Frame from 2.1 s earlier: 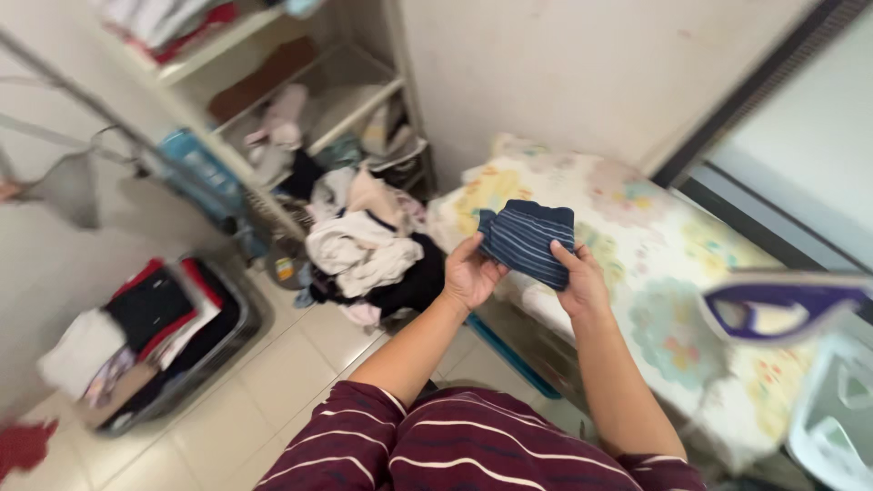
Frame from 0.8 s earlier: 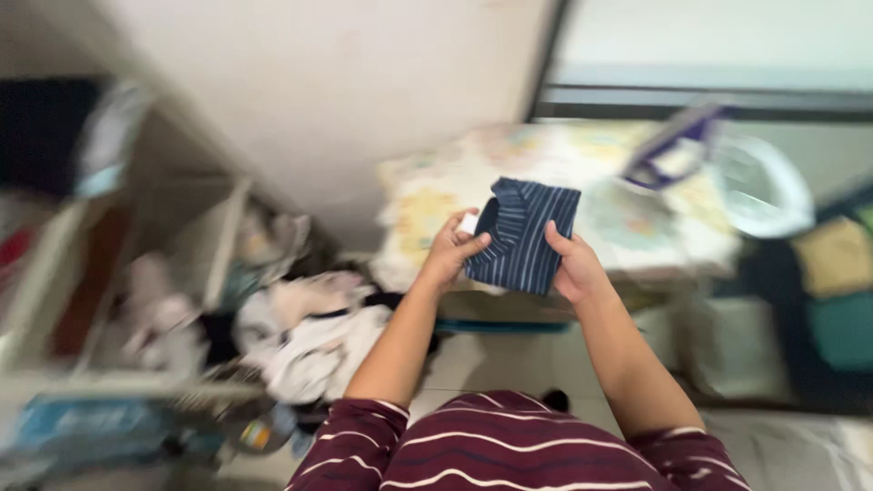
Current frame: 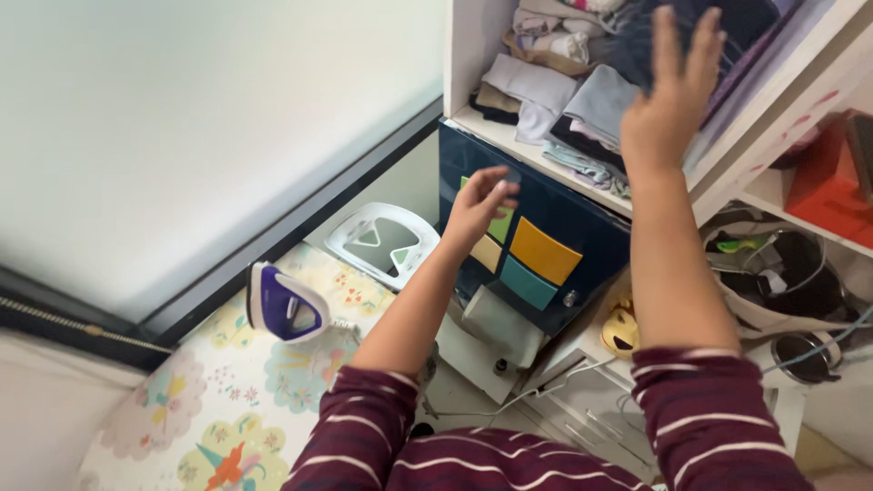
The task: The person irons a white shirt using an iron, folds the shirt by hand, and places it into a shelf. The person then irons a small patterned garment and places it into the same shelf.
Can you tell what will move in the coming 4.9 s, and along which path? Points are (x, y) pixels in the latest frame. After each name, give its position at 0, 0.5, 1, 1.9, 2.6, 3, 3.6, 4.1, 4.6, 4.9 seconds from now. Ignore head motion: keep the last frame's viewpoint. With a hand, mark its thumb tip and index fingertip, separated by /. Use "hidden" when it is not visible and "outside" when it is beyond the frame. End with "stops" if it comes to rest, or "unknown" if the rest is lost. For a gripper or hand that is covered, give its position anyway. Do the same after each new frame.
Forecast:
folded navy striped garment: (689, 41) (615, 92) hidden hidden hidden hidden hidden hidden hidden hidden
white T-shirt with navy trim: outside outside outside outside outside outside outside outside (255, 446) (264, 437)
left hand: (503, 186)/(505, 171) (507, 187)/(510, 178) (360, 344)/(359, 331) outside outside outside outside outside (179, 468)/(188, 467) (198, 450)/(194, 446)
right hand: (652, 86)/(663, 17) (558, 141)/(595, 84) (374, 336)/(371, 330) outside outside outside outside outside (256, 361)/(222, 361) (247, 401)/(209, 397)

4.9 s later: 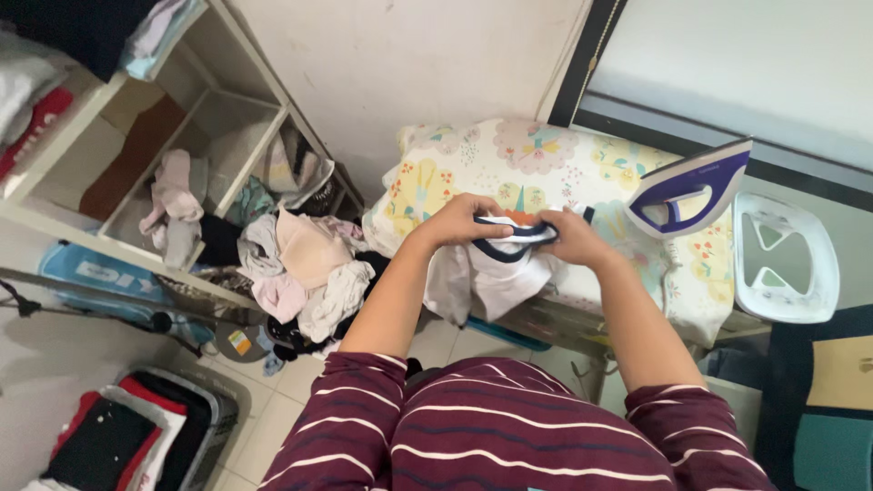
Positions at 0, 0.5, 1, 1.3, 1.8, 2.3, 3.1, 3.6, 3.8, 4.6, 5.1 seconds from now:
white T-shirt with navy trim: (502, 269) (527, 259) (541, 259) (520, 265) (507, 260) (523, 269) (510, 268) (500, 268) (510, 269) stops
purple and white iron: (689, 194) (689, 194) (689, 194) (689, 194) (689, 194) (689, 194) (653, 188) (568, 212) (584, 249) (575, 234) (673, 211)
left hand: (507, 235)/(500, 227) (485, 241)/(485, 210) (444, 176)/(463, 175) (433, 198)/(419, 187) (481, 212)/(460, 188) (542, 230)/(549, 210) (518, 223)/(517, 204) (499, 217)/(506, 198) stops
right hand: (539, 245)/(533, 213) (580, 190)/(598, 188) (655, 211)/(650, 200) (600, 163)/(608, 134) (574, 263)/(585, 261) (594, 225)/(602, 227) (653, 203)/(673, 198) (545, 197)/(573, 196) (563, 248)/(591, 239) (561, 245)/(582, 234) (662, 209)/(691, 210)

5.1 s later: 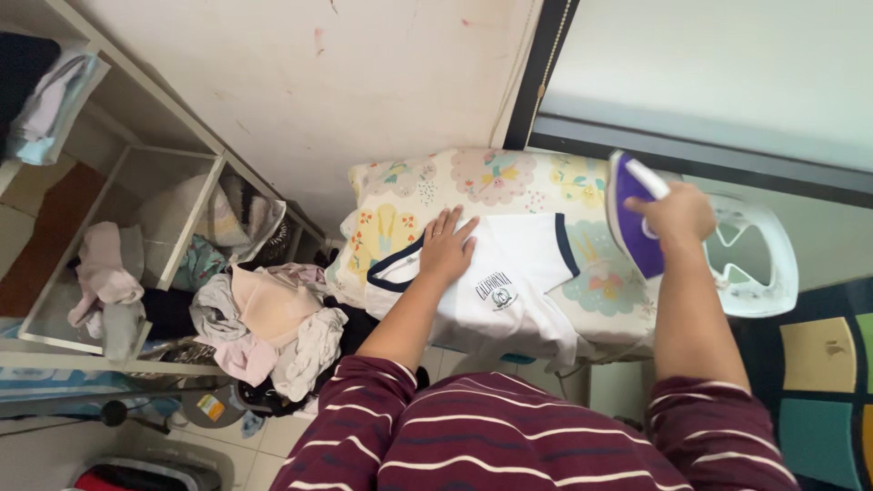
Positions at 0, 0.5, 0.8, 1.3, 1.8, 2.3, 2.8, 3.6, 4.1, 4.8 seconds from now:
white T-shirt with navy trim: (488, 286) (495, 288) (503, 301) (536, 285) (459, 266) (455, 267) (470, 281) (484, 281) (476, 288) (472, 290)
purple and white iron: (638, 211) (663, 213) (680, 210) (680, 210) (680, 210) (680, 210) (680, 210) (680, 210) (600, 247) (561, 235)
left hand: (472, 238)/(475, 216) (505, 230)/(502, 218) (557, 252)/(574, 238) (434, 269)/(430, 254) (488, 194)/(483, 155) (466, 219)/(456, 201) (515, 229)/(503, 228) (513, 215)/(499, 223) (505, 243)/(490, 223) (491, 249)/(475, 230)
right hand: (627, 205)/(655, 202) (662, 215)/(673, 215) (559, 263)/(593, 222) (640, 211)/(643, 211) (581, 314)/(597, 313) (545, 239)/(554, 238) (553, 260)/(573, 258) (627, 264)/(643, 274) (562, 244)/(589, 227) (533, 246)/(560, 227)

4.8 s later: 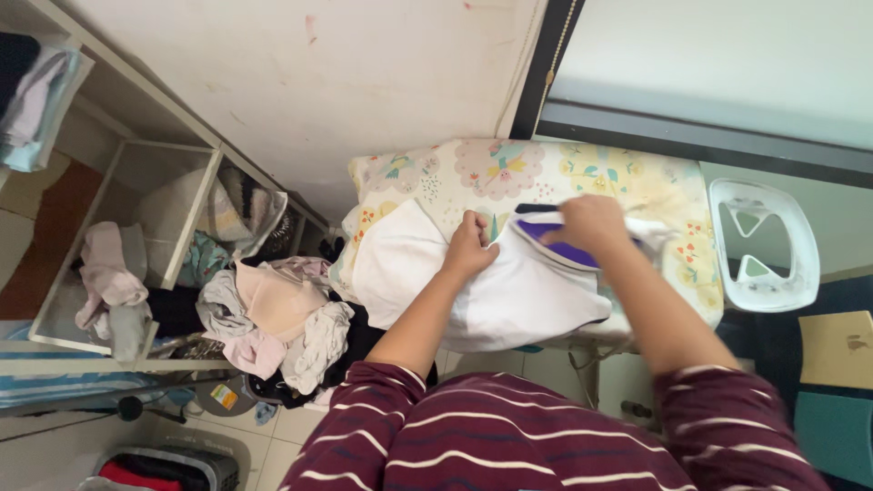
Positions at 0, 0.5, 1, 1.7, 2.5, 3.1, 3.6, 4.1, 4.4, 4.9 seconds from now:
white T-shirt with navy trim: (477, 289) (479, 291) (480, 289) (484, 285) (502, 241) (503, 253) (508, 254) (510, 258) (504, 277) (511, 276)
purple and white iron: (573, 240) (558, 235) (557, 234) (712, 213) (704, 211) stops
left hand: (497, 247)/(481, 227) (499, 247)/(482, 227) (500, 248)/(483, 215) (526, 240)/(511, 213) (482, 121)/(495, 116) (410, 186)/(407, 188) (419, 213)/(404, 206) (426, 216)/(390, 187) (391, 246)/(360, 205) (460, 196)/(451, 188)
right hand: (542, 246)/(570, 226) (528, 236)/(555, 220) (520, 235)/(549, 218) (721, 196)/(733, 204) (570, 283)/(566, 263) (582, 189)/(603, 152) (605, 278)/(612, 268) (626, 271)/(661, 254) (644, 321)/(663, 317) (609, 254)/(623, 248)

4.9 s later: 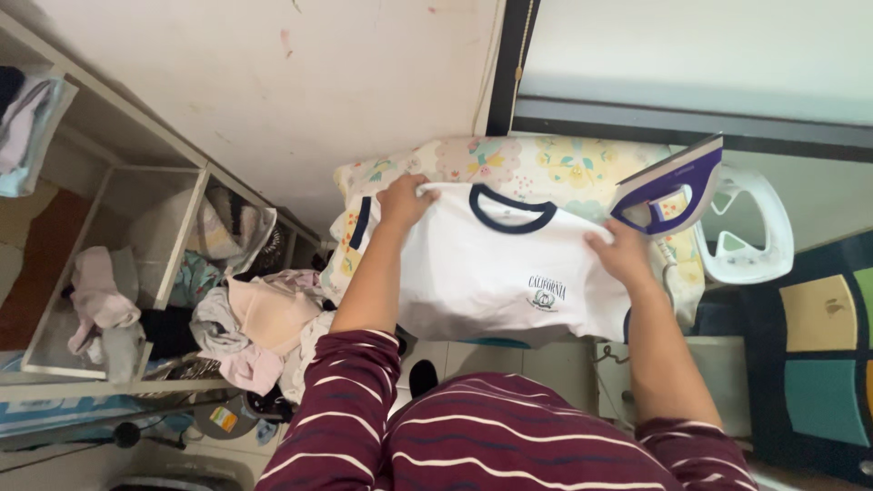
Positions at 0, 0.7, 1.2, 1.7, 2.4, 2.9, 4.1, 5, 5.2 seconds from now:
white T-shirt with navy trim: (498, 270) (493, 271) (493, 271) (493, 271) (493, 271) (493, 271) (495, 264) (496, 239) (494, 259)
purple and white iron: (668, 190) (647, 176) (561, 222) (495, 229) (474, 215) (557, 233) (689, 190) (677, 195) (677, 195)
left hand: (438, 193)/(428, 187) (490, 226)/(472, 188) (466, 217)/(461, 188) (410, 207)/(410, 181) (394, 207)/(409, 183) (463, 210)/(459, 184) (470, 214)/(458, 188) (426, 193)/(408, 161) (438, 203)/(397, 177)
right hand: (587, 238)/(601, 232) (653, 183)/(675, 181) (529, 226)/(564, 212) (475, 238)/(496, 207) (469, 227)/(486, 202) (560, 251)/(553, 217) (693, 193)/(701, 192) (514, 150)/(517, 112) (549, 192)/(559, 173)

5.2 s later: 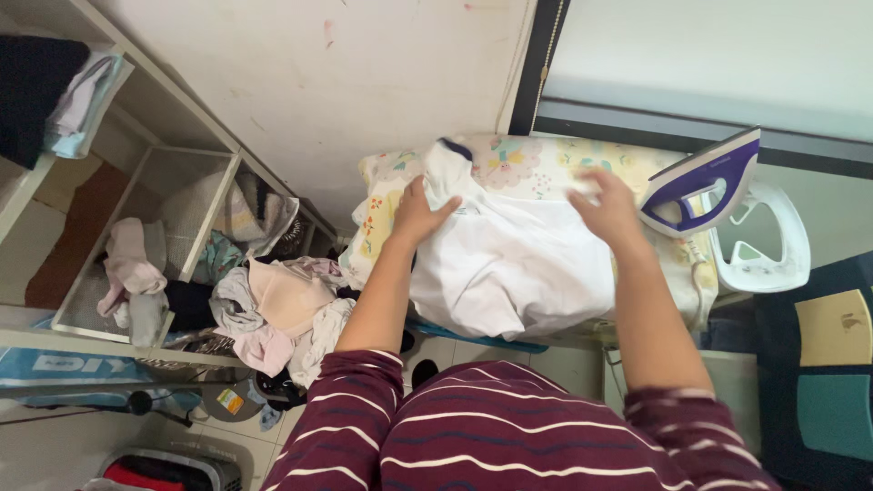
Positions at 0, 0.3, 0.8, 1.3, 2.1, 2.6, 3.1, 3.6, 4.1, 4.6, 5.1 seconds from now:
white T-shirt with navy trim: (507, 259) (508, 262) (545, 275) (545, 277) (542, 231) (522, 242) (530, 246) (524, 244) (517, 251) (528, 247) (536, 245)
left hand: (459, 198)/(420, 171) (445, 241)/(434, 199) (527, 258)/(530, 229) (528, 236)/(536, 213) (422, 146)/(415, 139) (444, 254)/(425, 248) (444, 255)/(424, 239) (430, 242)/(416, 246) (455, 218)/(460, 195) (460, 215)/(454, 188) (518, 245)/(515, 217)
right hand: (568, 193)/(579, 176) (574, 272)/(604, 264) (597, 206)/(583, 192) (564, 237)/(563, 215) (658, 153)/(680, 136) (608, 260)/(627, 262) (633, 276)/(636, 284) (526, 265)/(518, 241) (534, 224)/(530, 201) (593, 254)/(621, 230) (682, 206)/(703, 202)

